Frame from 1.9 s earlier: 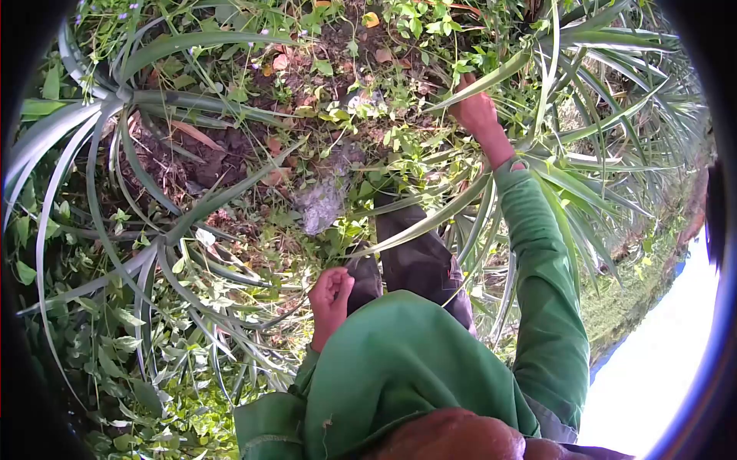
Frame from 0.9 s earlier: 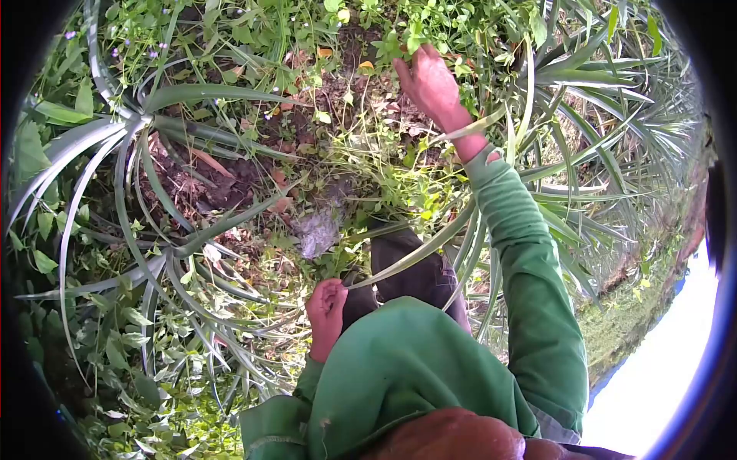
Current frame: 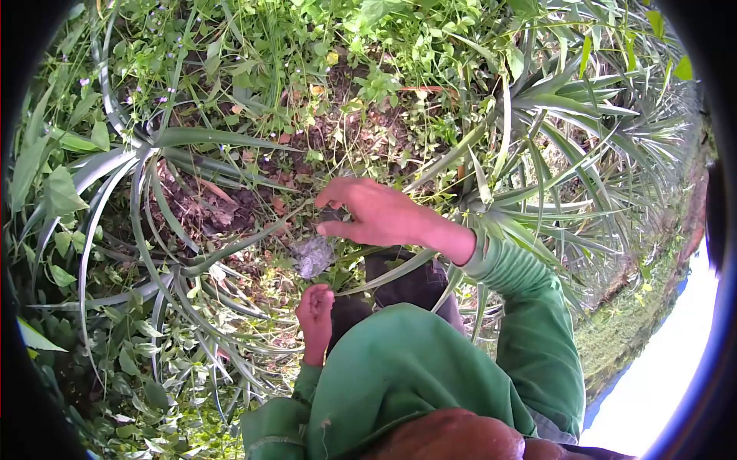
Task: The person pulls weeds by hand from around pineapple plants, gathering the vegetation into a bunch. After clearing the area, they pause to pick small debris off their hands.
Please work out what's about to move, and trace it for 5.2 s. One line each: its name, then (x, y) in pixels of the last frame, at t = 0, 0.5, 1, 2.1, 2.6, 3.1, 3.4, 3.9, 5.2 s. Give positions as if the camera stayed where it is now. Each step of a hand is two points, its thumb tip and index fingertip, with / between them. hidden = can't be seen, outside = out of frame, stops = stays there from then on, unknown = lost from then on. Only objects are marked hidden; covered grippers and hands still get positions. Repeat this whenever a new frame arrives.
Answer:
tall broad-leaved weed: (518, 34) (520, 9) (520, 75) (495, 95) (491, 89) (494, 102) (490, 99) (497, 96) (473, 105)
left hand: (330, 294)/(326, 287) (324, 288)/(319, 282) (319, 283)/(315, 277) (328, 309)/(325, 302) (338, 297)/(335, 288) (336, 317)/(332, 309) (329, 315)/(327, 307) (409, 161)/(406, 158) (444, 92)/(453, 99)
right hand: (329, 211)/(332, 184) (478, 24)/(479, 9) (471, 67)/(473, 58) (441, 83)/(448, 75) (445, 89)/(451, 82) (455, 101)/(455, 102) (456, 105)/(456, 103) (460, 105)/(462, 105) (446, 112)/(453, 105)

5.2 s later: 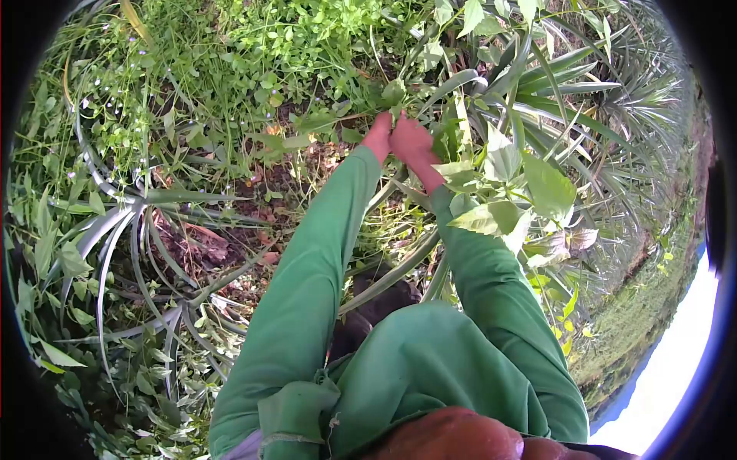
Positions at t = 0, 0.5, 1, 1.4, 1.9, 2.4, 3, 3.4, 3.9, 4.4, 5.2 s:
tall broad-leaved weed: (420, 115) (388, 186) (380, 348) (419, 411) (416, 365) (429, 375) hidden hidden hidden hidden hidden
handful of wispy weed stems: hidden hidden hidden hidden hidden hidden hidden (313, 203) (302, 208) (342, 293) (297, 319)
left hand: (387, 109)/(401, 113) (363, 190)/(370, 189) (359, 345)/(365, 338) (397, 400)/(410, 391) (356, 393)/(357, 380) (316, 359)/(313, 345) (307, 344)/(305, 332) (307, 343)/(304, 331) (303, 346)/(302, 334) (302, 351)/(301, 339) (290, 361)/(288, 352)
right hand: (392, 129)/(402, 118) (369, 226)/(377, 209) (359, 376)/(367, 359) (403, 416)/(405, 412) (403, 391)/(403, 385) (397, 383)/(399, 380) (298, 229)/(339, 203) (301, 225)/(331, 200) (295, 229)/(300, 214) (331, 316)/(334, 314) (301, 339)/(306, 334)

